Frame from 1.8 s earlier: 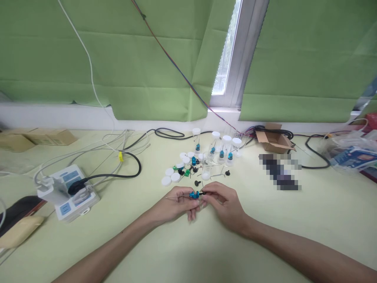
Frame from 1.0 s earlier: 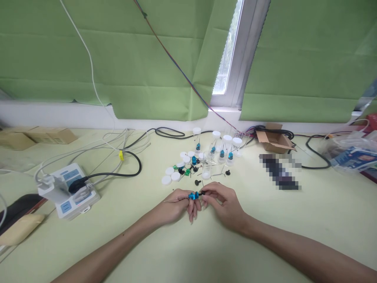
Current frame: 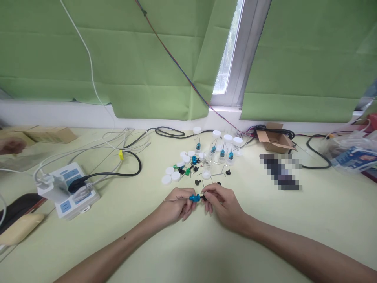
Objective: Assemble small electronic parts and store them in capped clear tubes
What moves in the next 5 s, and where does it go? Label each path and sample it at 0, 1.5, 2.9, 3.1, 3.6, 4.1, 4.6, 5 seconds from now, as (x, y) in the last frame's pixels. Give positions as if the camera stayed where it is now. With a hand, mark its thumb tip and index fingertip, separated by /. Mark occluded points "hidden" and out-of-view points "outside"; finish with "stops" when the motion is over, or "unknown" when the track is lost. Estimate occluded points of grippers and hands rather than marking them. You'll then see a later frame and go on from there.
left hand: (191, 204)/(184, 213) (190, 201)/(190, 209) stops
right hand: (205, 193)/(203, 197) (203, 199)/(203, 202) (203, 201)/(202, 200) (203, 199)/(203, 203) (201, 202)/(201, 193) (202, 200)/(202, 198) stops

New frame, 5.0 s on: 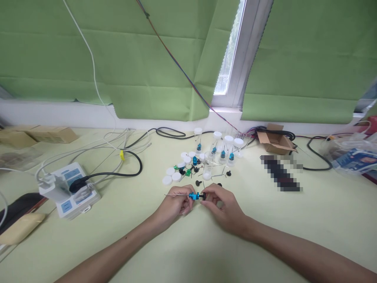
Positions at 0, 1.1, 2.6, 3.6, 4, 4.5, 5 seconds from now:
right hand: (204, 200)/(203, 197) (203, 201)/(203, 197) (203, 198)/(207, 209) (203, 202)/(202, 200) (203, 198)/(203, 204) (203, 202)/(202, 198) (203, 201)/(201, 201)

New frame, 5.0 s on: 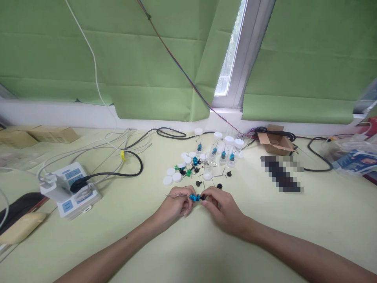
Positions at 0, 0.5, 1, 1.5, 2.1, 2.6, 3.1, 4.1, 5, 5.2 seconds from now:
right hand: (204, 201)/(201, 201) (202, 205)/(202, 198) (203, 202)/(203, 206) (202, 204)/(202, 200) (203, 201)/(206, 210) (202, 204)/(202, 204) (203, 200)/(209, 212) (204, 202)/(204, 209) (203, 204)/(203, 206) (203, 202)/(205, 210)

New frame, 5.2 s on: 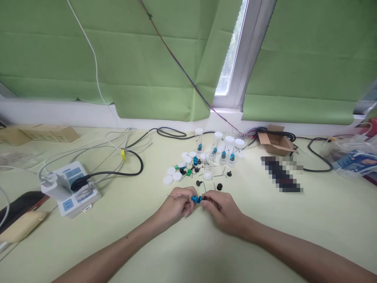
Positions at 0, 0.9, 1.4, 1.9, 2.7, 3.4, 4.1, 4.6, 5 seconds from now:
right hand: (204, 202)/(205, 209) (203, 201)/(206, 210) (202, 203)/(202, 200) (204, 199)/(204, 207) (204, 200)/(204, 207) (204, 201)/(203, 199) (207, 197)/(209, 214) (203, 203)/(201, 196) (204, 201)/(201, 200)

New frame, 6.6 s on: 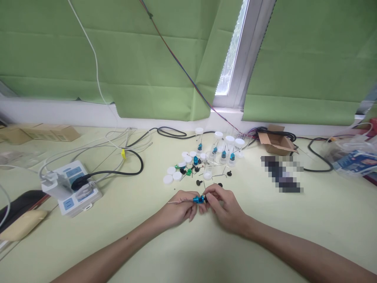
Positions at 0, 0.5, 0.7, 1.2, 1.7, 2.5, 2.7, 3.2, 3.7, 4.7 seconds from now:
blue metal fitting with thin rod: (199, 200) (198, 201) (198, 202) (199, 205) (195, 211) (198, 200) (198, 202) (197, 197) (197, 202) (197, 202)
black knob screw: (206, 199) (206, 200) (205, 200) (206, 205) (200, 217) (205, 197) (205, 199) (204, 197) (204, 200) (204, 201)
left hand: (197, 204)/(204, 214) (195, 205)/(200, 216) (194, 207)/(201, 219) (192, 210)/(202, 221) (194, 205)/(198, 211) (196, 201)/(199, 211) (199, 202)/(198, 214) (194, 201)/(195, 209) (197, 203)/(194, 214) (194, 202)/(194, 211)
right hand: (207, 195)/(206, 201) (202, 204)/(201, 203) (202, 204)/(203, 209) (206, 199)/(214, 220) (199, 216)/(199, 203) (205, 201)/(202, 199) (205, 200)/(204, 206) (202, 202)/(201, 197) (203, 203)/(205, 211) (204, 202)/(210, 216)

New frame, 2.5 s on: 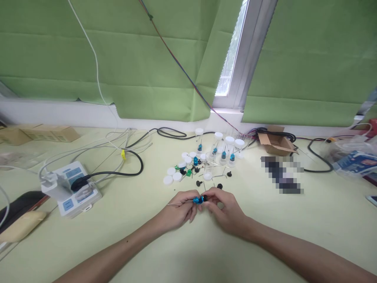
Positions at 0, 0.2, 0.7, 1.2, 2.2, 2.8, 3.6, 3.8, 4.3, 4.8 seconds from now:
left hand: (196, 202)/(199, 212) (199, 203)/(198, 215) (194, 202)/(195, 210) (197, 204)/(194, 215) (194, 203)/(194, 212) (193, 202)/(195, 205) (194, 200)/(196, 204) (194, 201)/(195, 206) (194, 206)/(196, 218) (196, 201)/(197, 209)
right hand: (205, 202)/(202, 200) (205, 201)/(204, 207) (202, 203)/(201, 198) (203, 204)/(205, 211) (204, 203)/(210, 217) (203, 204)/(202, 200) (203, 203)/(202, 197) (204, 201)/(202, 201) (205, 199)/(209, 212) (201, 205)/(201, 200)

